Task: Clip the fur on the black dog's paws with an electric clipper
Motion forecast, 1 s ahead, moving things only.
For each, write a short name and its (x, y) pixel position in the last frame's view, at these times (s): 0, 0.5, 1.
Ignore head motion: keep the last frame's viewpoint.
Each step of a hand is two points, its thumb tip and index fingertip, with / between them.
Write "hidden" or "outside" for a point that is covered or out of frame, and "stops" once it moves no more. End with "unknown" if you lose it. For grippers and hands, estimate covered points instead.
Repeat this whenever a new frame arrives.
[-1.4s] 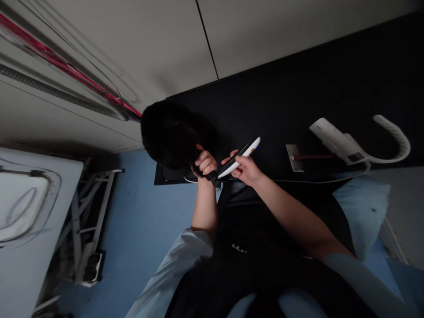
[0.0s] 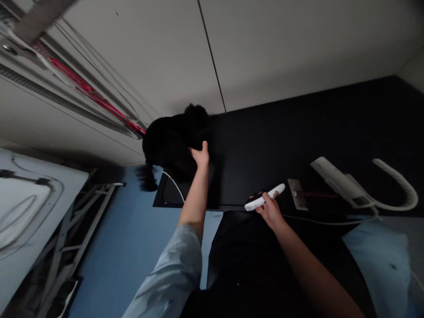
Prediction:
white electric clipper: (265, 198) (266, 199) (291, 219)
black dog: (175, 141) (194, 147) (239, 148)
left hand: (203, 144)/(192, 145) (215, 139)/(218, 145) (225, 168)/(232, 178)
right hand: (262, 193)/(260, 195) (265, 195)/(261, 196) (285, 215)/(284, 211)

